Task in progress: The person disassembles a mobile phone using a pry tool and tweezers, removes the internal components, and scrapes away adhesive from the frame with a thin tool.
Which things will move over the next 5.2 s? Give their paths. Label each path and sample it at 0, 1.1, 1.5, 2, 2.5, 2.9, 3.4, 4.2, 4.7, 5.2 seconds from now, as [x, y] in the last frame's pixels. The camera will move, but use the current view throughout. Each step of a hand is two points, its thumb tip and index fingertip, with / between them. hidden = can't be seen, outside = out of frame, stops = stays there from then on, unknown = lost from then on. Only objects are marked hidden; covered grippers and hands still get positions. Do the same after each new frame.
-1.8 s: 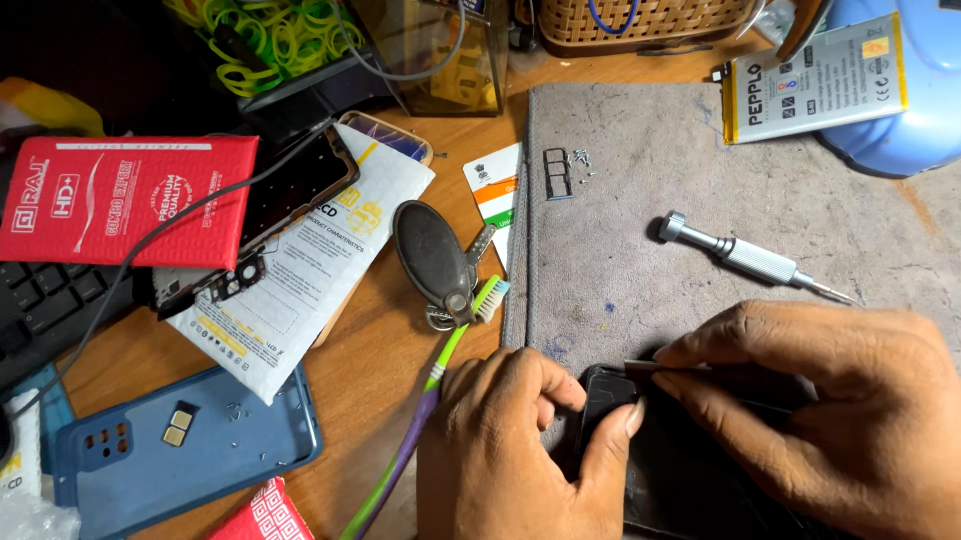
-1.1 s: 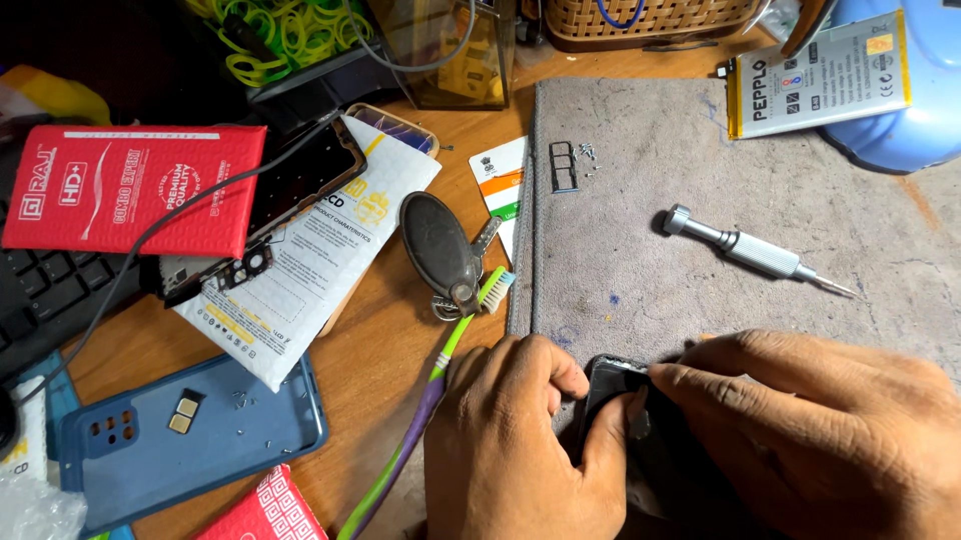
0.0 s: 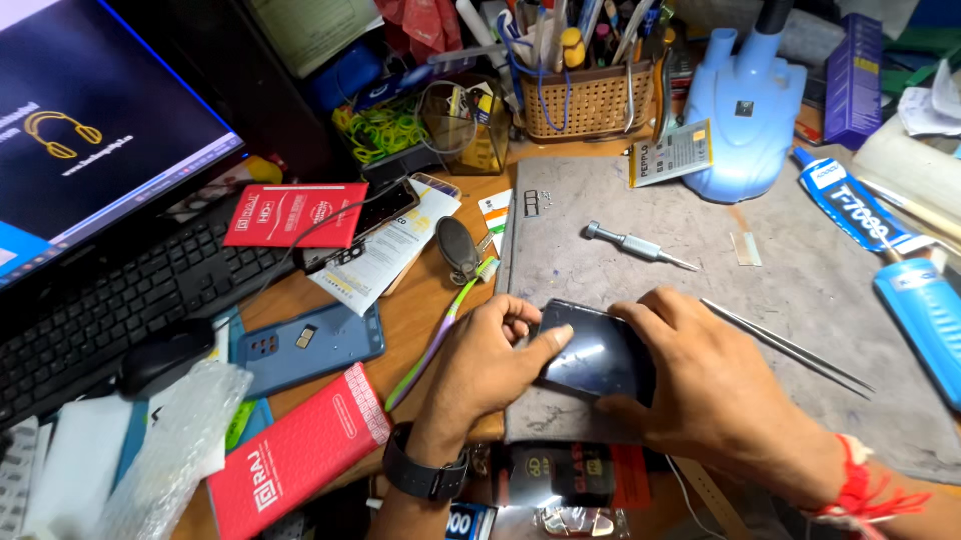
black smartphone with open back: [616, 357] [623, 369] [619, 357] [610, 348] [611, 351] [610, 353] [623, 362] [634, 372] outside outside
metal tweezers: [788, 348] [646, 334] [725, 265] [697, 338] [684, 339] [691, 337] [828, 311] stops
left hand: [561, 334]/[531, 326] [559, 356]/[528, 340] [556, 352]/[528, 334] [554, 350]/[529, 330] [554, 356]/[530, 335] [553, 357]/[529, 333] [559, 358]/[532, 331] [554, 382]/[545, 334] [583, 503]/[602, 505] outside
right hand: [603, 411]/[609, 313] [677, 335]/[636, 312] [696, 272]/[677, 268] [645, 333]/[635, 316] [632, 338]/[626, 319] [645, 330]/[643, 319] [800, 390]/[812, 294] [661, 438]/[654, 319] outside/[725, 524] outside

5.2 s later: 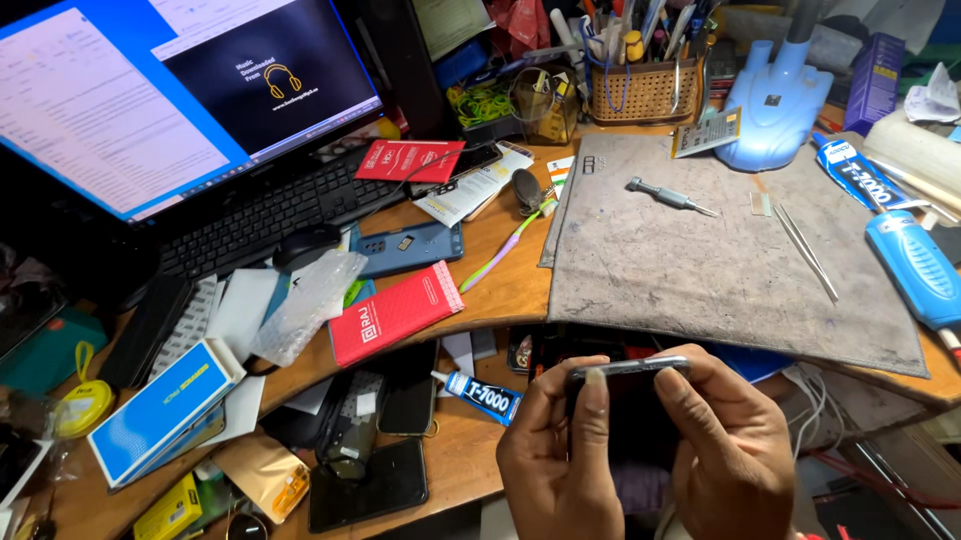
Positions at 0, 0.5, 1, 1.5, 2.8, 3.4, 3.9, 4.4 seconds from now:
black smartphone with open back: [634, 428] [674, 467] [681, 479] [646, 488] [594, 382] hidden hidden hidden
left hand: [598, 383]/[605, 369] [635, 406]/[636, 398] [647, 411]/[650, 407] [614, 393]/[605, 393] [565, 343]/[566, 333] [510, 446]/[517, 439] unknown
right hand: [672, 377]/[649, 361] [716, 408]/[689, 399] [715, 411]/[691, 406] [681, 408]/[657, 382] [654, 433]/[639, 399] unknown

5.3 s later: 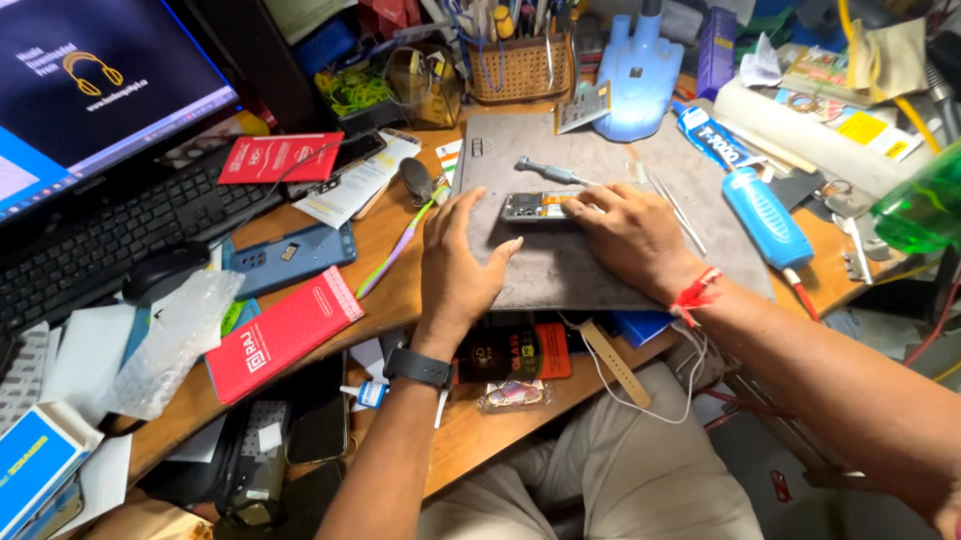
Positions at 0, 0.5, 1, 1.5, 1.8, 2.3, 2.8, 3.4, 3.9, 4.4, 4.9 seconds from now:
black smartphone with open back: [559, 207] [558, 209] [550, 210] [557, 219] [547, 218] [527, 222] [524, 224] [524, 223] [527, 222] [530, 225] [543, 201]
left hand: [516, 244]/[478, 187] [452, 198]/[448, 200] [476, 203]/[470, 204] [515, 243]/[521, 215] [511, 242]/[517, 224] [510, 245]/[516, 225] [511, 248]/[516, 227] [508, 249]/[518, 227] [510, 247]/[517, 227] [509, 252]/[519, 230] [532, 210]/[522, 190]
right hand: [581, 223]/[564, 208] [685, 132]/[679, 142] [568, 247]/[567, 185] [583, 252]/[568, 203] [555, 260]/[545, 219] [538, 253]/[531, 233] [541, 252]/[530, 231] [538, 255]/[533, 236] [544, 253]/[528, 239] [542, 255]/[527, 239] [552, 206]/[546, 187]

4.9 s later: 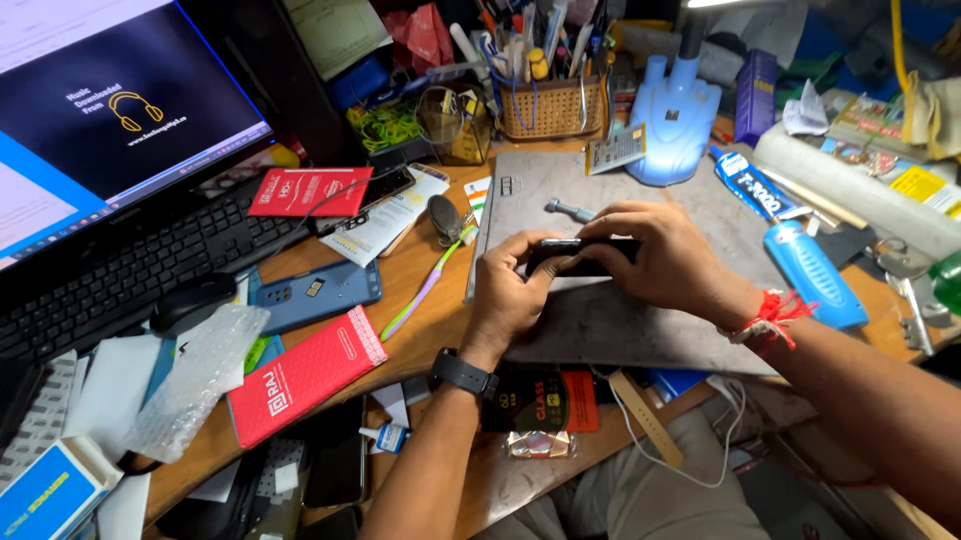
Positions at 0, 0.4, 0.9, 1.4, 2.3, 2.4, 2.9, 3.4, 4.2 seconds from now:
black smartphone with open back: [583, 255] [584, 256] [602, 262] stops
right hand: [591, 258]/[585, 238] [603, 249]/[592, 246] [589, 240]/[587, 241] stops

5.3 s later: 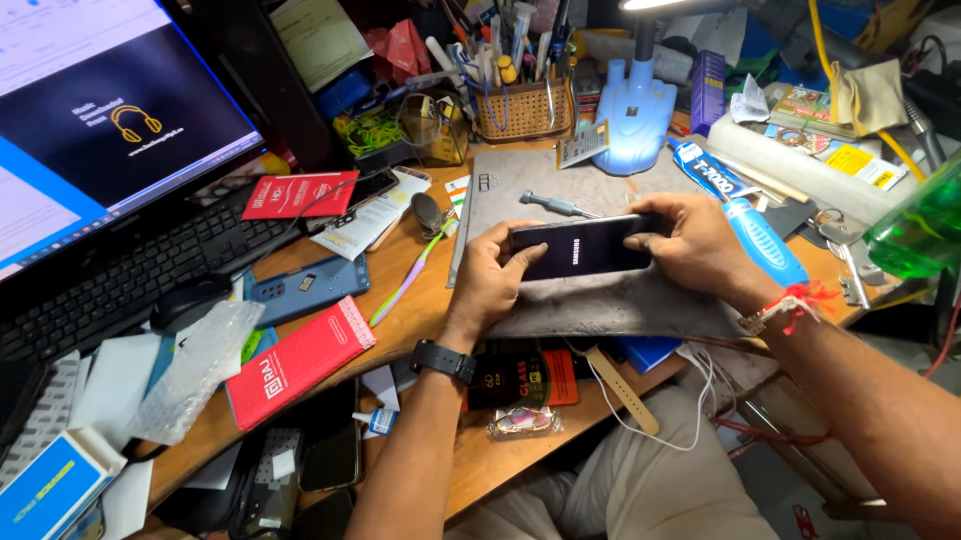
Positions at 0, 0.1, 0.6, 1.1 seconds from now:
black smartphone with open back: [583, 247] [587, 244] [575, 274] [567, 275]
left hand: [544, 251]/[544, 227] [543, 251]/[548, 232] [512, 314]/[526, 285] [522, 290]/[509, 250]
right hand: [633, 244]/[626, 222] [636, 243]/[632, 222] [633, 305]/[617, 282] [606, 298]/[596, 241]

